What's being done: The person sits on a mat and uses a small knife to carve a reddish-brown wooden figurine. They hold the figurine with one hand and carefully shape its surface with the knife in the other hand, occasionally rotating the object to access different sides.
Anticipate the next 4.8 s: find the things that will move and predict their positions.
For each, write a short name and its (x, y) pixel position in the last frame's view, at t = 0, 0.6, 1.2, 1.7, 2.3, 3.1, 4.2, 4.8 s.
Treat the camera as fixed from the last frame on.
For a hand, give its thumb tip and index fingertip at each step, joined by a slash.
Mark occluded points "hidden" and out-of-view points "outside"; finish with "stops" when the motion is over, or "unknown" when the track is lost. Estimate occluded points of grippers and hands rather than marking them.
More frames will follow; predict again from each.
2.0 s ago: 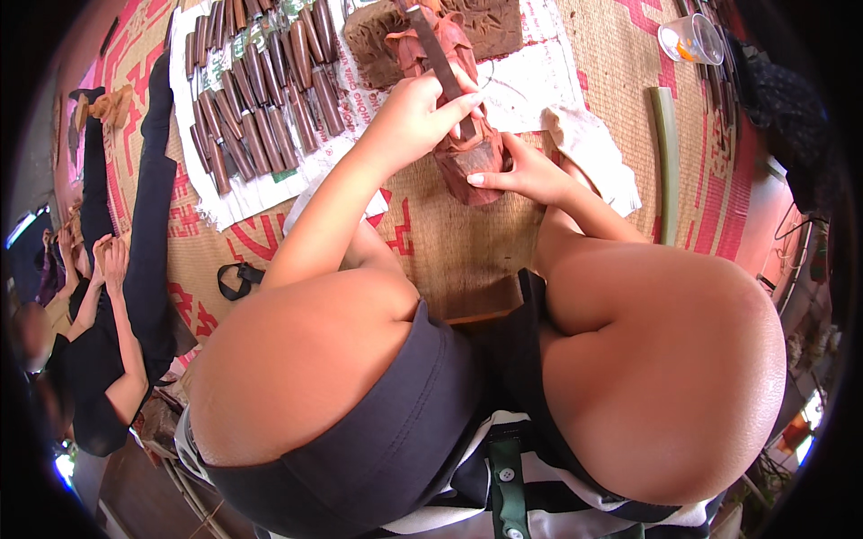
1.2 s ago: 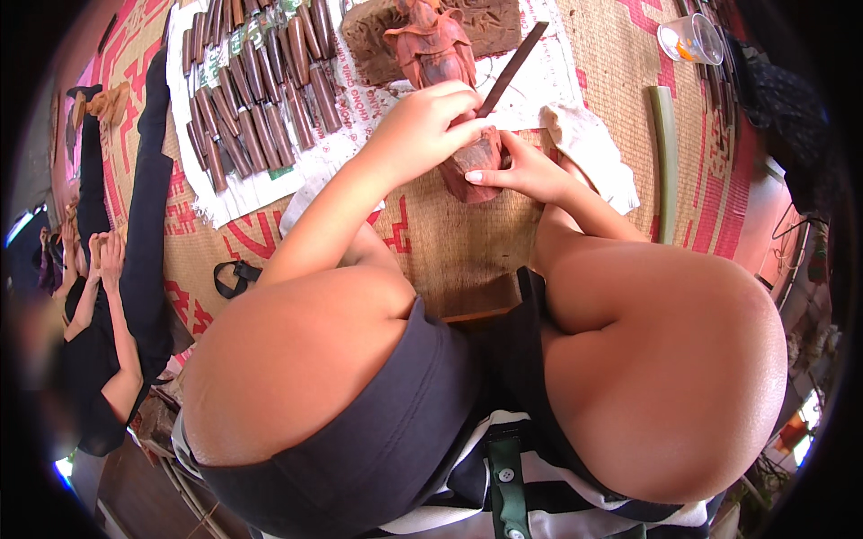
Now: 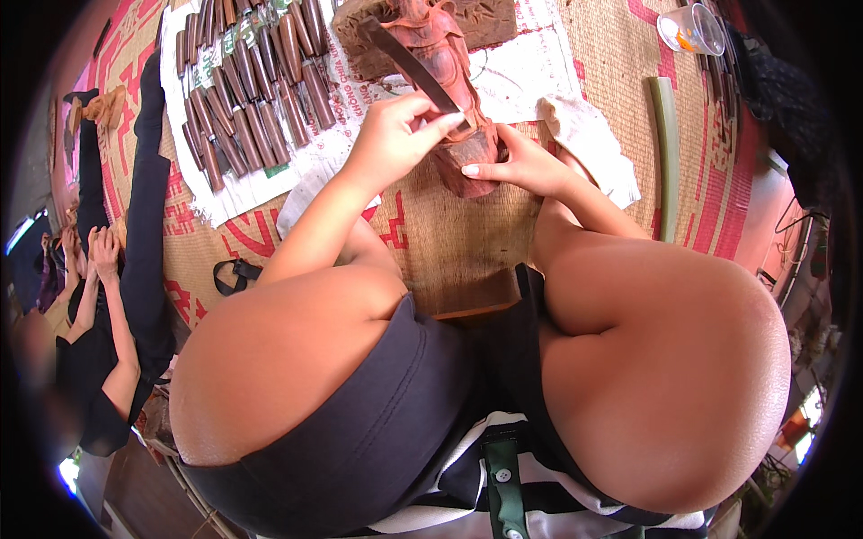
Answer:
flat metal carving knife: (417, 71) (415, 67) (442, 57) (464, 58) (457, 57) (448, 58) (450, 66) (433, 65)
left hand: (452, 120)/(446, 113) (448, 114)/(443, 110) (462, 118)/(456, 107) (466, 109)/(456, 102) (466, 106)/(454, 104) (468, 107)/(452, 109) (467, 105)/(454, 102) (459, 109)/(440, 110)

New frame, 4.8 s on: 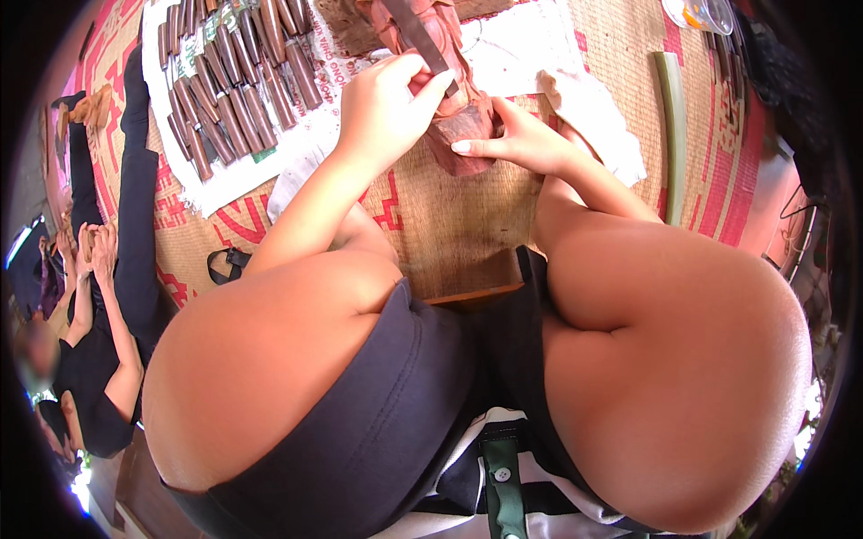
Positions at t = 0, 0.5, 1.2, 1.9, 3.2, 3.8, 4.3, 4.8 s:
flat metal carving knife: (421, 36) (397, 41) (399, 47) (379, 46) (424, 50) (431, 46) (452, 45) (455, 48)
left hand: (451, 82)/(430, 84) (438, 88)/(428, 86) (434, 90)/(426, 84) (424, 88)/(415, 86) (444, 83)/(437, 79) (450, 79)/(445, 74) (460, 75)/(447, 74) (464, 77)/(453, 72)

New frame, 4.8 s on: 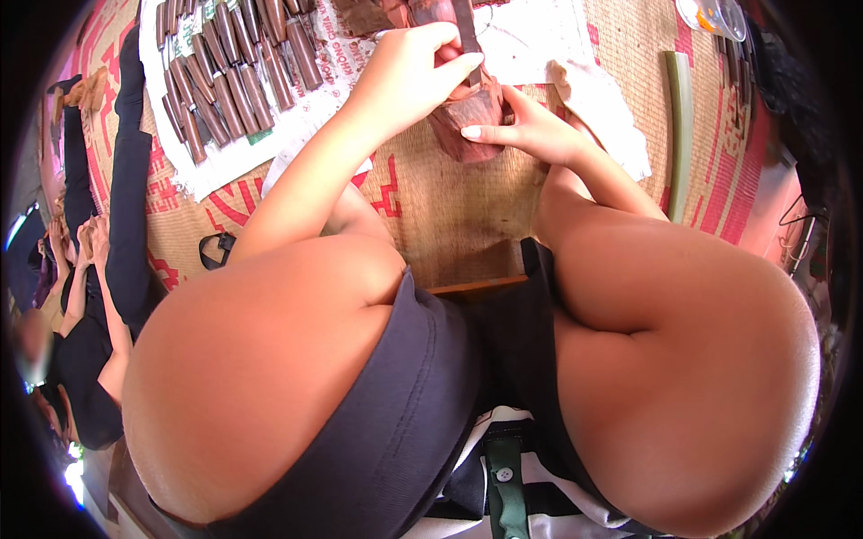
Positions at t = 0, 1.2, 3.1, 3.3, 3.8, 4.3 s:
flat metal carving knife: (467, 30) (430, 30) (381, 37) (391, 36) (402, 37) (425, 39)
left hand: (474, 60)/(463, 55) (449, 65)/(449, 57) (441, 73)/(442, 67) (442, 72)/(441, 66) (441, 72)/(439, 66) (447, 70)/(441, 57)

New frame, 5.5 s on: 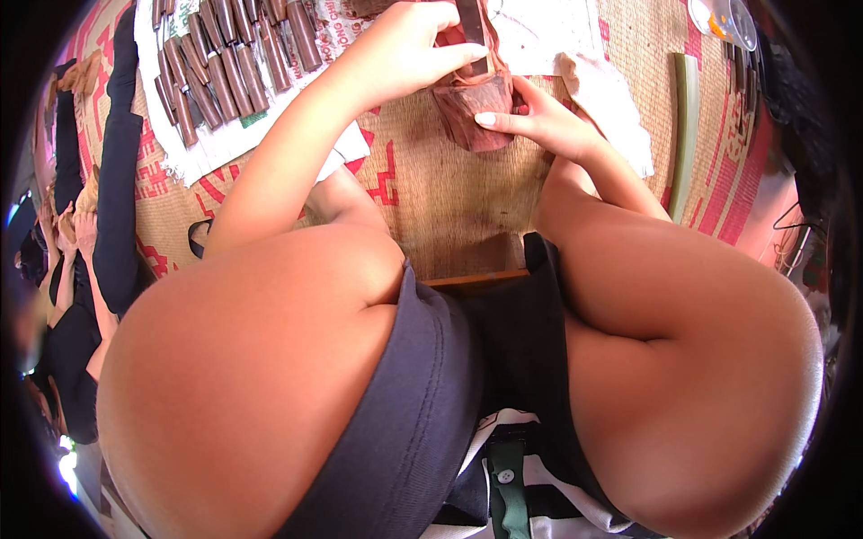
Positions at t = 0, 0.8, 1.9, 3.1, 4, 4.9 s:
flat metal carving knife: (472, 27) (360, 6) (340, 17) (443, 19) (439, 19) (421, 11)
left hand: (471, 49)/(463, 38) (413, 25)/(406, 20) (409, 34)/(406, 34) (466, 67)/(463, 57) (463, 63)/(455, 58) (462, 61)/(451, 54)
right hand: (482, 120)/(486, 85) (505, 105)/(507, 52) (601, 85)/(609, 77) (594, 93)/(601, 88) (488, 152)/(499, 90) (488, 150)/(501, 92)

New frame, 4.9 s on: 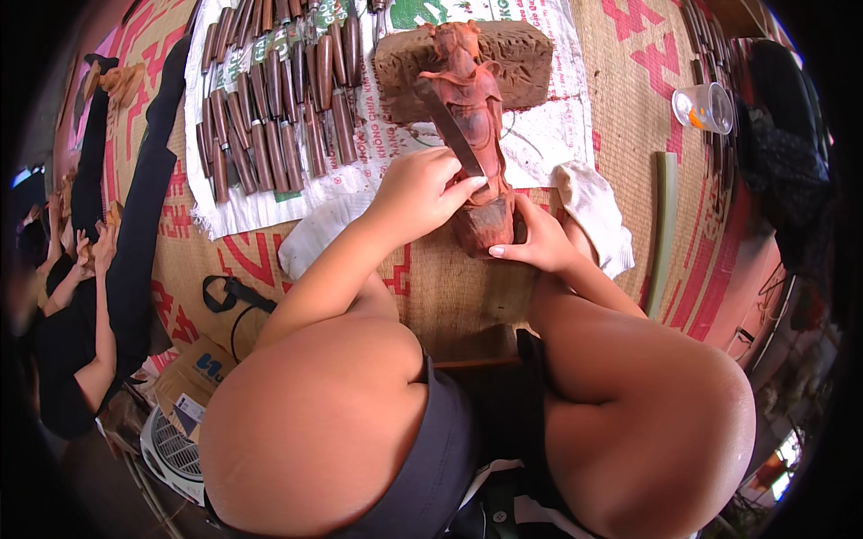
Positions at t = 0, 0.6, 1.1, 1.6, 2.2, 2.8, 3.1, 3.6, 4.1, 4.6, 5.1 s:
flat metal carving knife: (450, 132) (448, 130) (472, 141) (471, 142) (475, 126) (494, 119) (502, 118) (522, 121) (485, 113) (442, 128) (457, 122)
left hand: (479, 182)/(470, 173) (479, 183)/(471, 173) (481, 187)/(477, 178) (486, 185)/(480, 179) (486, 181)/(475, 177) (494, 179)/(478, 174) (496, 180)/(481, 171) (502, 177)/(489, 170) (488, 174)/(470, 173) (470, 182)/(467, 168) (474, 177)/(471, 165)

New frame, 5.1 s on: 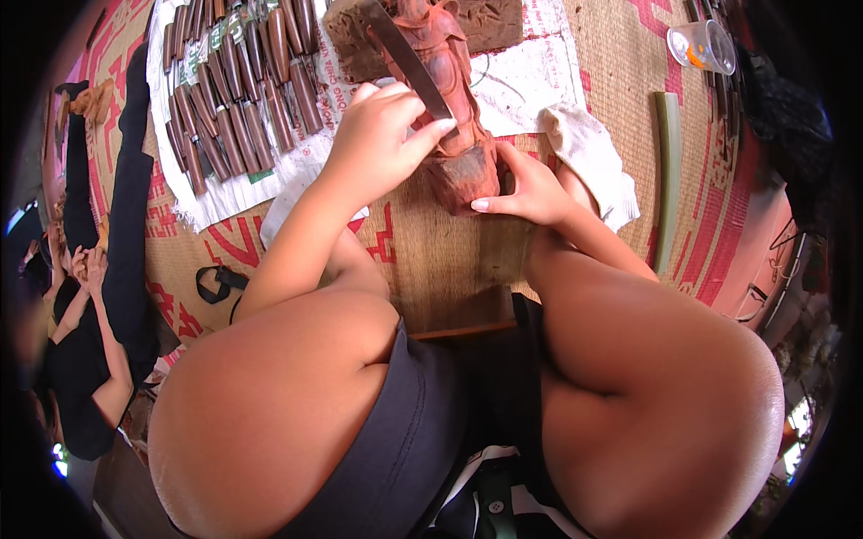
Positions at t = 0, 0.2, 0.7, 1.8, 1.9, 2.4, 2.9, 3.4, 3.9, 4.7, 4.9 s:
flat metal carving knife: (414, 70) (417, 71) (420, 74) (442, 66) (439, 73) (433, 72) (478, 116) (432, 68) (432, 70) (439, 75) (442, 69)
left hand: (442, 127)/(437, 115) (446, 129)/(441, 116) (450, 131)/(442, 121) (458, 122)/(448, 111) (458, 126)/(453, 116) (452, 119)/(442, 109) (465, 141)/(462, 123) (453, 124)/(446, 114) (446, 121)/(442, 104) (461, 116)/(454, 88) (459, 111)/(453, 85)

